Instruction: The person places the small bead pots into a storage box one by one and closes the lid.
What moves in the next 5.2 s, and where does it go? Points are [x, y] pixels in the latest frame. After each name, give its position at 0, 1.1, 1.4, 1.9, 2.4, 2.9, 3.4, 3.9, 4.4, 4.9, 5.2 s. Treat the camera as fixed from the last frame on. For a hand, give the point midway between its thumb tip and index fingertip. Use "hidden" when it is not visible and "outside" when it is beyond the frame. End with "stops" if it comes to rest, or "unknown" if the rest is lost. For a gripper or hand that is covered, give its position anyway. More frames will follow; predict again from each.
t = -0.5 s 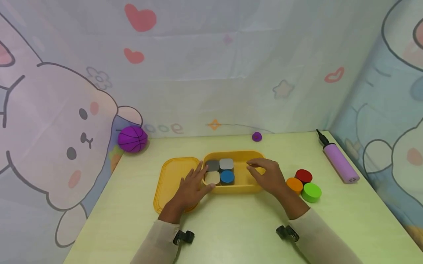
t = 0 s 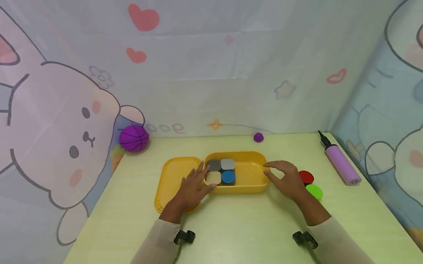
orange bead pot: [295, 187] [295, 187] [295, 187] [295, 187] [294, 184] [294, 175] [287, 167] [273, 161] [259, 159] [252, 159] [250, 161]
right hand: [260, 166] [285, 178] [286, 182] [287, 184] [285, 181] [288, 174] [281, 167] [269, 161] [255, 159] [247, 159] [246, 160]

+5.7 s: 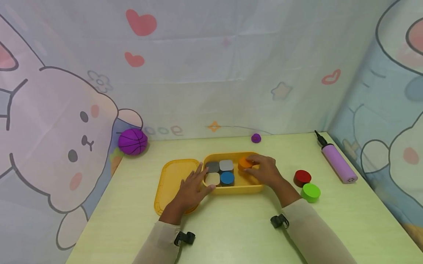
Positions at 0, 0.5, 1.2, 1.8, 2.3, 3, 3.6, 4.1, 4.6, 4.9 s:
right hand: [241, 163] [240, 165] [241, 164] [241, 162] [249, 157] [260, 161] [280, 164] [290, 166] [292, 170] [291, 172]

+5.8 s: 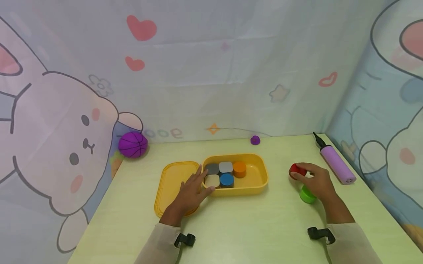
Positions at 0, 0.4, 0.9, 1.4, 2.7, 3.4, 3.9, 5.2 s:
red bead pot: [297, 172] [291, 166] [281, 164] [272, 165] [246, 175] [244, 180] stops
right hand: [287, 166] [281, 163] [273, 162] [265, 163] [239, 172] [239, 175] [240, 175] [260, 171]

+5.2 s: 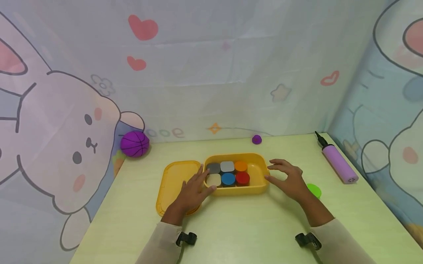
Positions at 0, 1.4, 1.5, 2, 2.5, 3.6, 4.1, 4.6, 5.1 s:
green bead pot: [314, 191] [314, 191] [314, 191] [311, 193] [311, 193] [270, 165] [256, 166] [254, 171] [255, 171]
right hand: [262, 170] [297, 179] [299, 181] [302, 186] [302, 188] [265, 163] [252, 165] [250, 168] [244, 163]

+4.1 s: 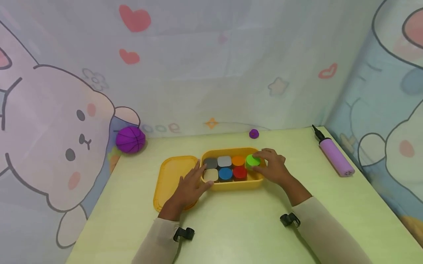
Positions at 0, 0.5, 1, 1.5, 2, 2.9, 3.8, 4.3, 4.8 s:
yellow box lid: [176, 183] [176, 183] [176, 183] [176, 183] [176, 183] [178, 184] [175, 178] [176, 168] [193, 157]
right hand: [249, 160] [247, 163] [242, 158] [218, 172] [203, 195] [197, 202] [191, 198] [194, 190] [215, 163]

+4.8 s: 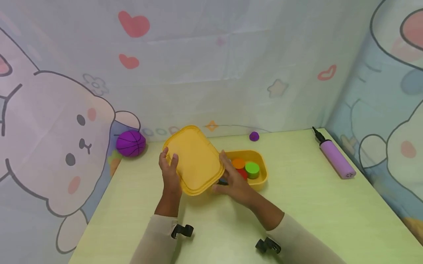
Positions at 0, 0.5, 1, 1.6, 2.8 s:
yellow box lid: [193, 160] [209, 153] [224, 141] [231, 141] [235, 155]
left hand: [172, 149] [184, 147] [193, 129] [201, 132] [208, 157]
right hand: [215, 166] [230, 152] [246, 141] [251, 134] [253, 154]

